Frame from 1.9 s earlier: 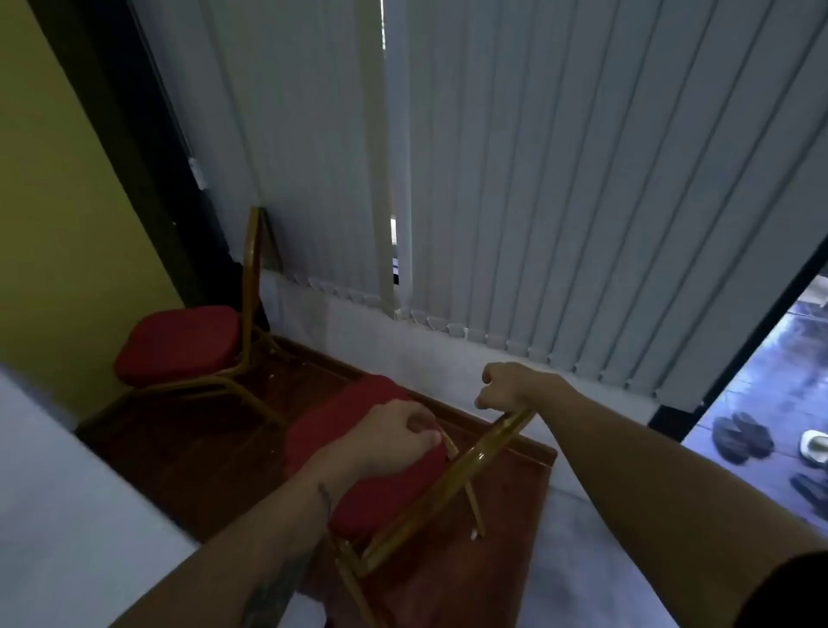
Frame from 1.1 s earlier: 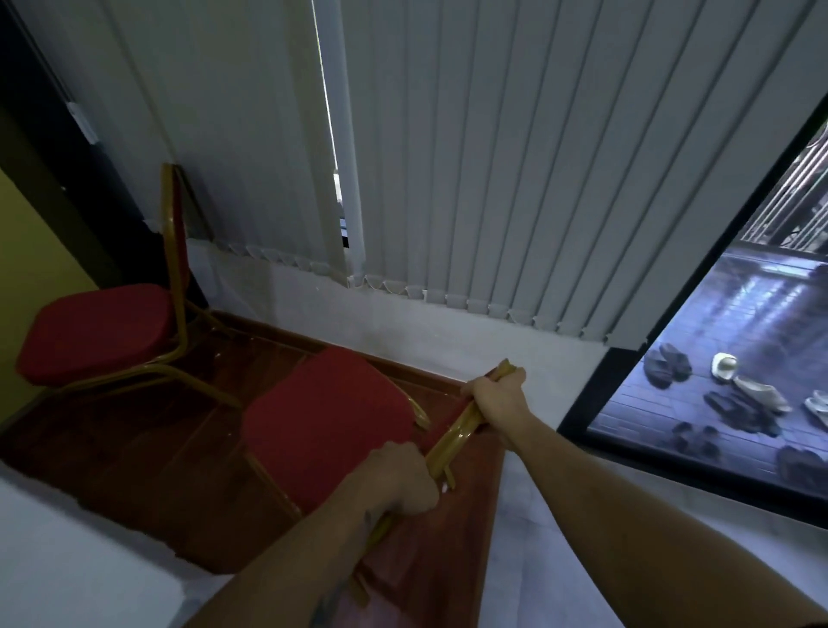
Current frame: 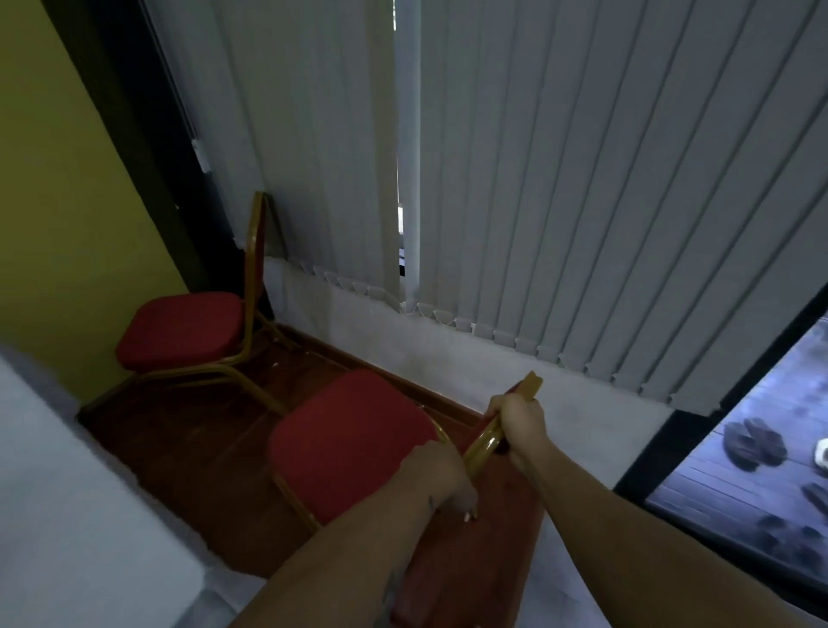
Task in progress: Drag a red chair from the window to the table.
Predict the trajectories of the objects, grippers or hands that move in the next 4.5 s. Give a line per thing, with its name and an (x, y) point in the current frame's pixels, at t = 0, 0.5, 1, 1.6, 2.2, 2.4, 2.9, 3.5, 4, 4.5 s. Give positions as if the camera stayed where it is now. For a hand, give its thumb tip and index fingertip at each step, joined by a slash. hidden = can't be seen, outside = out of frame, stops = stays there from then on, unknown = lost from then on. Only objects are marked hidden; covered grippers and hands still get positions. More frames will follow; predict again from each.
red padded chair with gold frame: (369, 447) (404, 380) (417, 367) (407, 374) (403, 384) (384, 387) (316, 408) (293, 397) (252, 406) (196, 410)
left hand: (468, 508)/(449, 484) (486, 402)/(465, 393) (506, 381)/(483, 377) (477, 401)/(467, 379) (486, 411)/(470, 391) (464, 414)/(452, 399) (394, 417)/(382, 409) (373, 367)/(352, 375) (326, 371)/(303, 374) (272, 365)/(242, 373)
right hand: (485, 416)/(496, 409) (489, 338)/(493, 331) (499, 321)/(497, 320) (483, 330)/(487, 325) (489, 336)/(492, 329) (466, 339)/(470, 334) (388, 342)/(392, 338) (334, 319)/(330, 325) (286, 316)/(282, 322) (224, 318)/(217, 327)

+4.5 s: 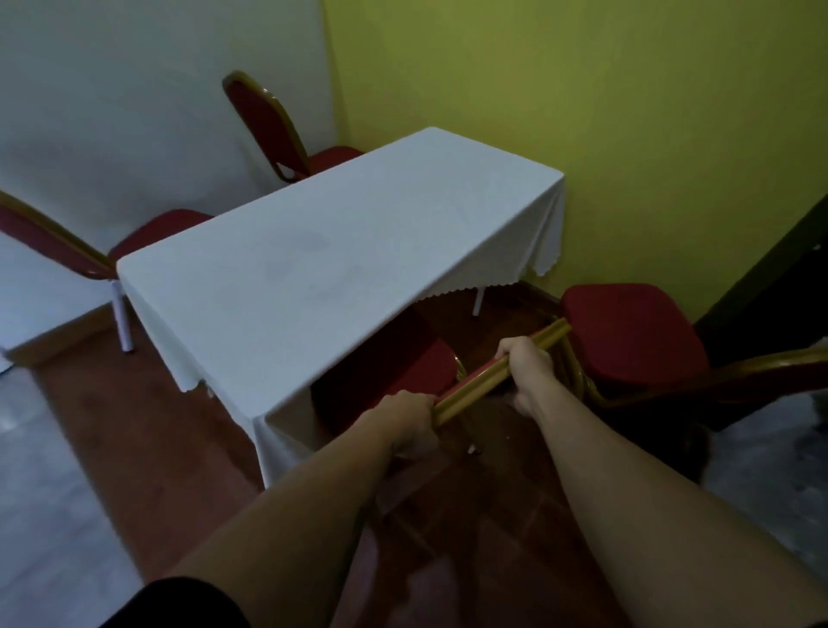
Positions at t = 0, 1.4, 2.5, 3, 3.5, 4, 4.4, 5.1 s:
red padded chair with gold frame: (647, 350) (647, 350) (676, 344) (630, 329) (589, 314) (569, 299) (559, 281) (552, 254)
left hand: (433, 440)/(438, 405) (682, 276)/(681, 273) (786, 369)/(759, 362) (722, 360)/(710, 352) (695, 338)/(681, 331) (685, 317)/(666, 309) (652, 294)/(639, 287) (602, 266)/(599, 241)
right hand: (494, 362)/(494, 358) (756, 273)/(777, 269) outside (803, 314)/(804, 315) (745, 280)/(732, 283) (705, 254)/(703, 254) (671, 235)/(668, 235) (624, 209)/(623, 211)

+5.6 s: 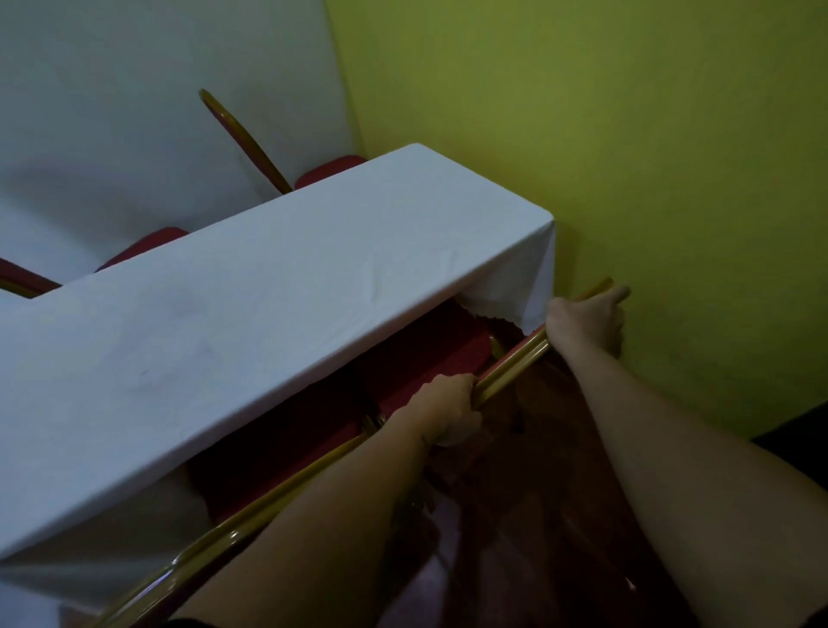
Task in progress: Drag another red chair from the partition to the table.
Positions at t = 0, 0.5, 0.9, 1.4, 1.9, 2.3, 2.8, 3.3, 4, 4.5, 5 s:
red padded chair with gold frame: (446, 356) (435, 381) (395, 314) stops
red padded chair with white-wrapped legs: (129, 251) (129, 251) (129, 251) (129, 251) (129, 251) (129, 251) (28, 261) (75, 262) (145, 271) (160, 275) (180, 273)
left hand: (479, 413)/(481, 389) (262, 417)/(290, 398) outside outside outside outside outside outside outside outside outside
right hand: (561, 307)/(610, 291) (448, 357)/(493, 327) (81, 383)/(109, 343) outside outside outside outside outside outside outside outside

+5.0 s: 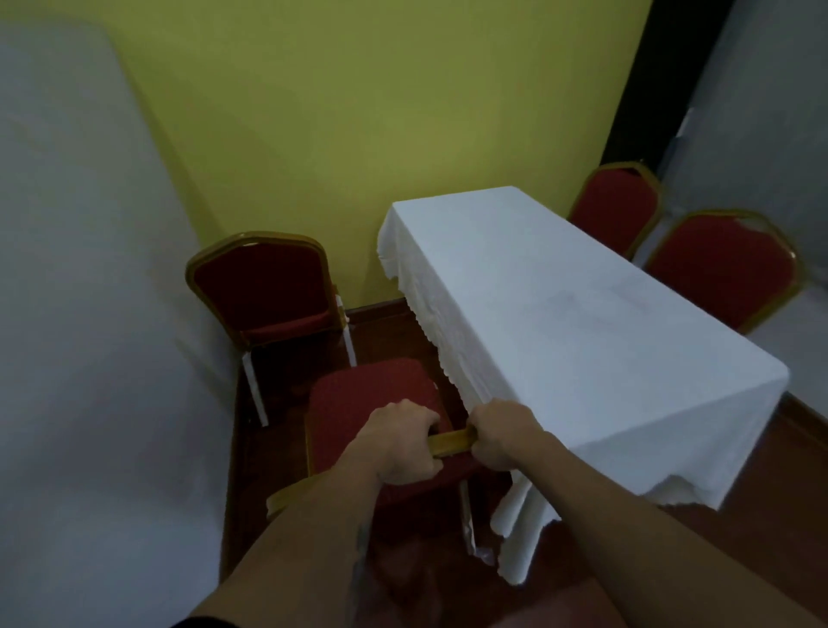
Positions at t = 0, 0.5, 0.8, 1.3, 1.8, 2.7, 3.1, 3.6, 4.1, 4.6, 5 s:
red padded chair with white-wrapped legs: (375, 434) (386, 427) (381, 425) (391, 425) (399, 437) (380, 433) (371, 434) (374, 424) (396, 403) (405, 387) (383, 399)
left hand: (442, 463)/(432, 446) (339, 456)/(325, 433) (287, 423)/(306, 394) (321, 423)/(271, 421) (291, 417)/(245, 404) (260, 384)/(242, 376) (257, 382)/(240, 351) (256, 363)/(242, 329) (307, 333)/(294, 300) (340, 317)/(328, 284) (337, 306)/(329, 321)
right hand: (480, 440)/(479, 440) (399, 479)/(403, 469) (380, 480)/(382, 457) (390, 484)/(396, 474) (347, 513)/(357, 500) (273, 480)/(299, 422) (254, 468)/(295, 417) (245, 437)/(286, 399) (301, 402)/(335, 378) (337, 384)/(367, 367) (341, 337)/(364, 326)

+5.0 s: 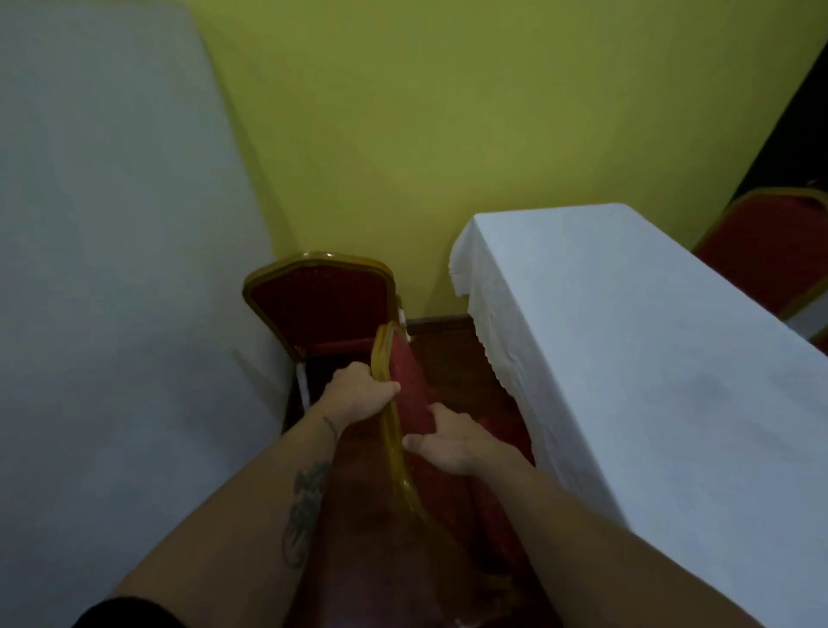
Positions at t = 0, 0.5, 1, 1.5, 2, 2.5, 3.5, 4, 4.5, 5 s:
red padded chair with white-wrapped legs: (440, 473) (428, 403) stops
red padded chair with white-wrapped legs: (327, 311) (327, 311) (331, 294) (329, 300) (337, 305) (339, 316) (368, 328) (395, 322) (412, 313) (427, 304)
left hand: (400, 381)/(387, 398) (327, 306)/(327, 298) (296, 267)/(298, 245) (300, 266)/(301, 270) (277, 276)/(294, 283) (259, 269)/(249, 279) (277, 272)/(254, 272) (306, 259)/(301, 252) (340, 240)/(335, 237) (377, 235)/(361, 222)
right hand: (400, 433)/(430, 404) (389, 313)/(398, 290) (345, 270)/(354, 246) (342, 282)/(344, 258) (325, 299)/(328, 269) (320, 299)/(332, 290) (285, 319)/(300, 307) (295, 298)/(318, 289) (321, 282)/(348, 276) (358, 276)/(372, 274)

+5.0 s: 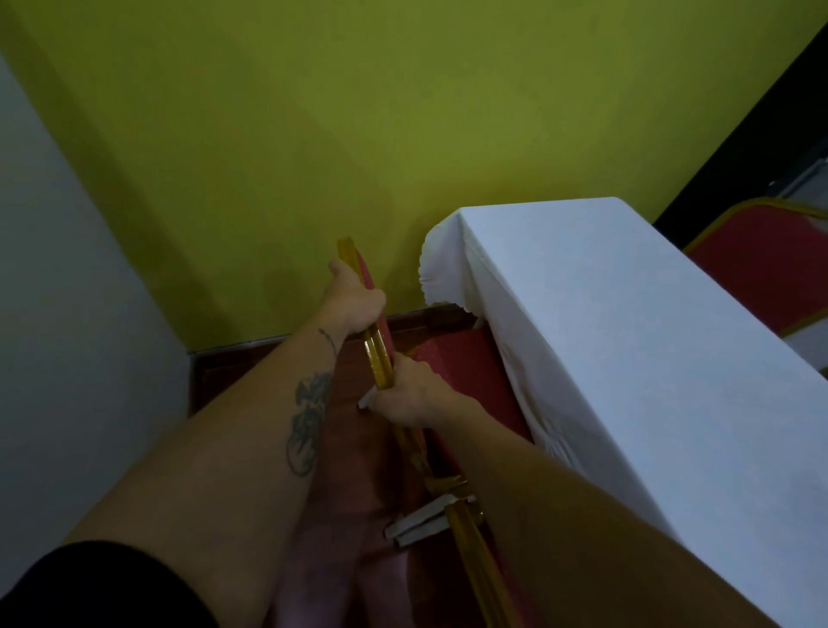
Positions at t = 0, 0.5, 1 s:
red padded chair with white-wrapped legs: (427, 369) (433, 410) (447, 412)
left hand: (376, 299)/(335, 265) (390, 350)/(326, 288) (395, 339)/(400, 361)
right hand: (361, 403)/(377, 379) (410, 513)/(427, 456) (438, 509)/(454, 465)

